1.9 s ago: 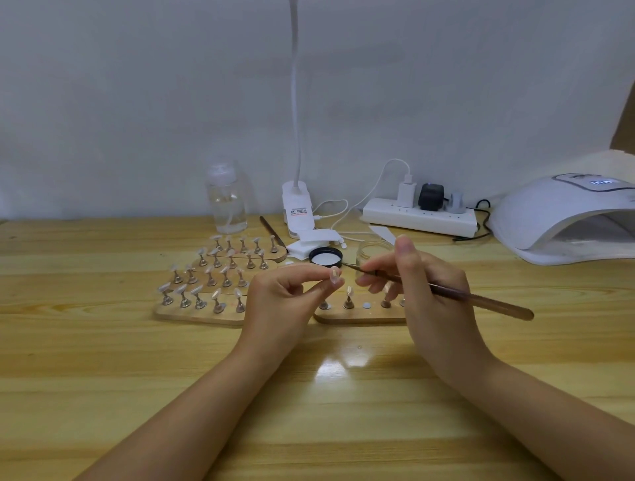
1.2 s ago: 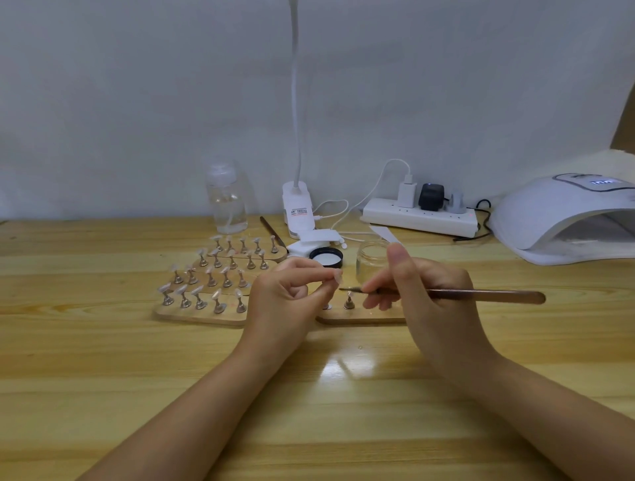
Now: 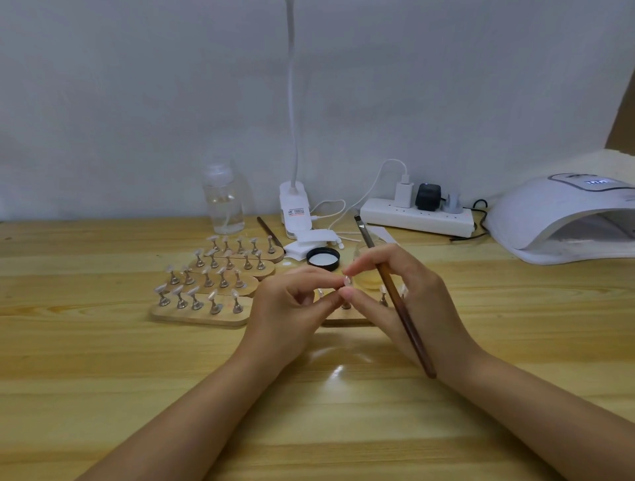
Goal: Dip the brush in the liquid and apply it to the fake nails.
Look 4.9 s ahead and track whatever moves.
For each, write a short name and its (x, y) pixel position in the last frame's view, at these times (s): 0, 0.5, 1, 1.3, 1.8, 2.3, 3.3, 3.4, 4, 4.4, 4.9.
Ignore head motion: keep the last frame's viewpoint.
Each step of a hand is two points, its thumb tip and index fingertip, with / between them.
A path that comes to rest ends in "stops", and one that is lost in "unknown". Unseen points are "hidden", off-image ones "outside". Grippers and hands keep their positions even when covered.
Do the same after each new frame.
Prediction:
brown-handled nail brush: (395, 296) (409, 289) (417, 290) (423, 288) (422, 292) (420, 293) (425, 293) (425, 290) (422, 300) (415, 296) (413, 292)
fake nail on metal stand: (346, 283) (369, 286) (364, 300) stops
fake nail on metal stand: (383, 297) (383, 297) (383, 297) (383, 297) (383, 297) (383, 297) (385, 296) (386, 296) (387, 296) (367, 283) (347, 273)
left hand: (354, 292)/(359, 274) (358, 311)/(338, 245) (360, 305)/(341, 250) (323, 280)/(317, 261) (333, 280)/(316, 270) (361, 319)/(339, 248) (354, 317)/(338, 250) (354, 316)/(338, 249) (355, 316)/(337, 250) (365, 293)/(365, 271) (344, 281)/(350, 261)
right hand: (338, 293)/(347, 268) (359, 292)/(366, 270) (363, 281)/(371, 270) (381, 288)/(381, 275) (376, 293)/(381, 281) (374, 296)/(380, 281) (376, 296)/(388, 282) (376, 296)/(390, 280) (380, 297)/(390, 288) (361, 282)/(383, 271) (358, 274)/(372, 265)

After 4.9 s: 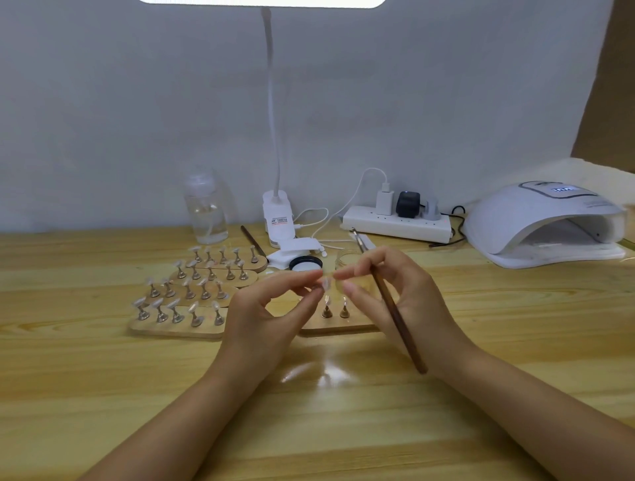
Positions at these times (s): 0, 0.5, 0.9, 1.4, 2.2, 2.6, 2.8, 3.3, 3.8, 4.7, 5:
brown-handled nail brush: (389, 300) (399, 209) (370, 229) (411, 207) (406, 273) (401, 279) (396, 280) (391, 273) (398, 267) stops
fake nail on metal stand: (324, 284) (312, 279) (310, 278) stops
left hand: (323, 291)/(329, 271) (312, 288)/(320, 281) (311, 289)/(319, 280) (311, 287)/(319, 273) (306, 286)/(315, 271) stops
right hand: (336, 284)/(350, 274) (363, 200)/(371, 227) (334, 226)/(357, 238) (381, 193)/(396, 215) (370, 228)/(341, 263) (373, 231)/(336, 266) (366, 233)/(334, 276) (359, 229)/(329, 268) (370, 222)/(336, 268) stops

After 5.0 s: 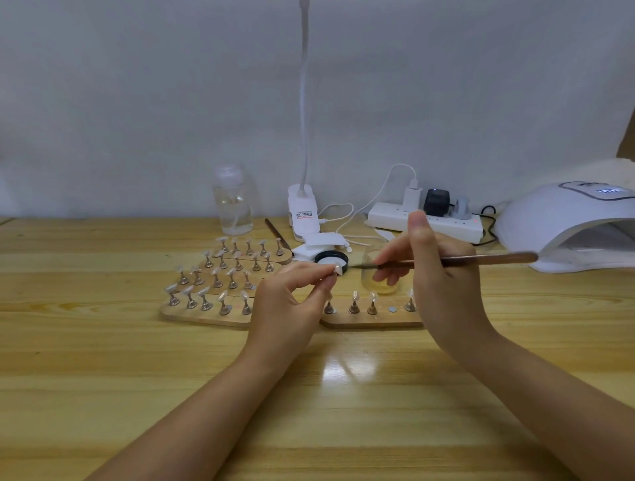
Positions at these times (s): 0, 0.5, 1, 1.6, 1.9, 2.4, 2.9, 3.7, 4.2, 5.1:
brown-handled nail brush: (442, 262) (437, 268) (426, 273) (433, 272) (434, 276) (431, 272) (427, 268) (426, 269) (426, 269) (433, 266)
right hand: (415, 215)/(371, 260) (395, 217)/(370, 265) (387, 224)/(361, 266) (398, 223)/(365, 255) (401, 226)/(365, 269) (396, 222)/(364, 264) (395, 216)/(361, 260) (395, 220)/(361, 261) (392, 217)/(361, 261) (401, 216)/(365, 264)

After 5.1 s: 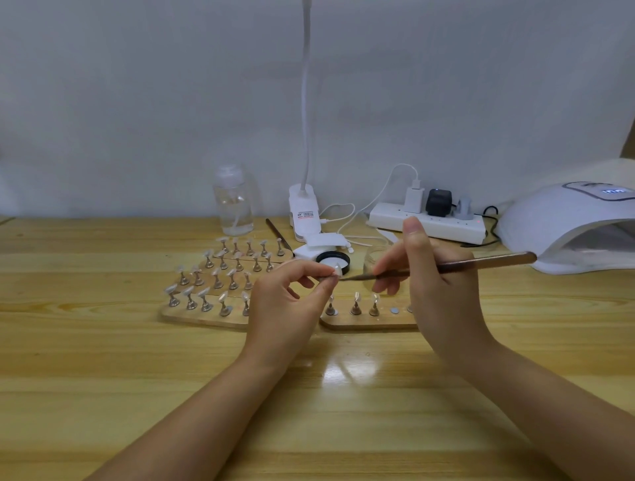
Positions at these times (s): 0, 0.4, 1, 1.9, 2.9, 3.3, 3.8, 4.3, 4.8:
brown-handled nail brush: (438, 268) (430, 269) (435, 271) (431, 274) (437, 271) (449, 267) (397, 282) (397, 282) (404, 274)
fake nail on metal stand: (337, 273) (338, 272) (338, 271) (336, 272) (337, 271) (335, 269) (343, 273) (348, 274) (359, 266)
left hand: (340, 277)/(343, 272) (340, 278)/(343, 273) (339, 278)/(340, 272) (336, 276)/(344, 265) (336, 277)/(344, 264) (338, 277)/(341, 265) (356, 284)/(334, 266) (359, 286)/(333, 248) (372, 303)/(348, 234)
right hand: (404, 216)/(368, 266) (398, 218)/(364, 262) (404, 221)/(366, 268) (393, 224)/(364, 264) (404, 224)/(368, 270) (437, 209)/(378, 255) (342, 293)/(360, 261) (339, 284)/(359, 261) (348, 271)/(370, 251)

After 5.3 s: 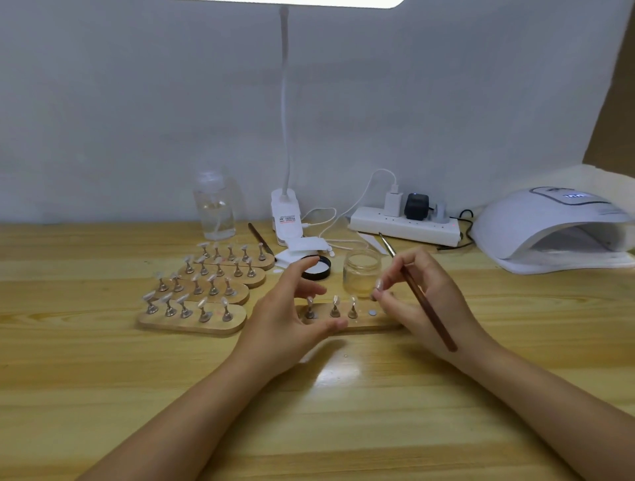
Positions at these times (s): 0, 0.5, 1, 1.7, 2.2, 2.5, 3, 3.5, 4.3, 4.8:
brown-handled nail brush: (418, 292) (406, 302) (423, 299) (407, 302) (398, 310) (460, 242) (383, 225) (413, 211) (398, 260) (407, 278)
fake nail on metal stand: (377, 290) (373, 305) (367, 305) stops
fake nail on metal stand: (388, 302) (388, 302) (388, 302) (369, 288) (338, 291) (319, 275) (316, 274) stops
left hand: (350, 326)/(327, 255) (347, 323)/(326, 257) (341, 320)/(319, 255) (360, 299)/(348, 267) (348, 298)/(350, 269) (330, 282)/(332, 268) (319, 282)/(326, 271) (319, 283)/(324, 278) (314, 280)/(321, 274) (316, 282)/(322, 269)
right hand: (370, 293)/(383, 277) (366, 304)/(376, 291) (378, 305)/(395, 288) (361, 292)/(380, 283) (350, 295)/(366, 284) (429, 210)/(391, 234) (346, 220)/(371, 238) (384, 193)/(401, 215) (347, 228)/(336, 248) (365, 229)/(341, 271)

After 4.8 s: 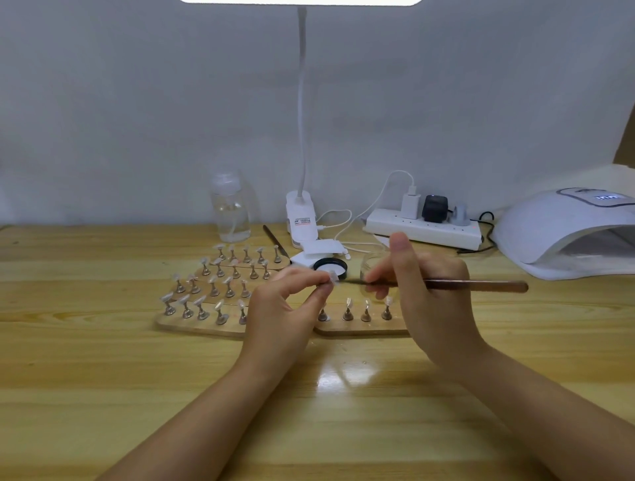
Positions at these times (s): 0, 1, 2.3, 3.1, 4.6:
brown-handled nail brush: (433, 284) (426, 276) (422, 273) (428, 277) (407, 291)
right hand: (388, 232)/(361, 276) (387, 221)/(357, 274) (391, 223)/(357, 272) (391, 223)/(357, 278) (352, 248)/(342, 260)

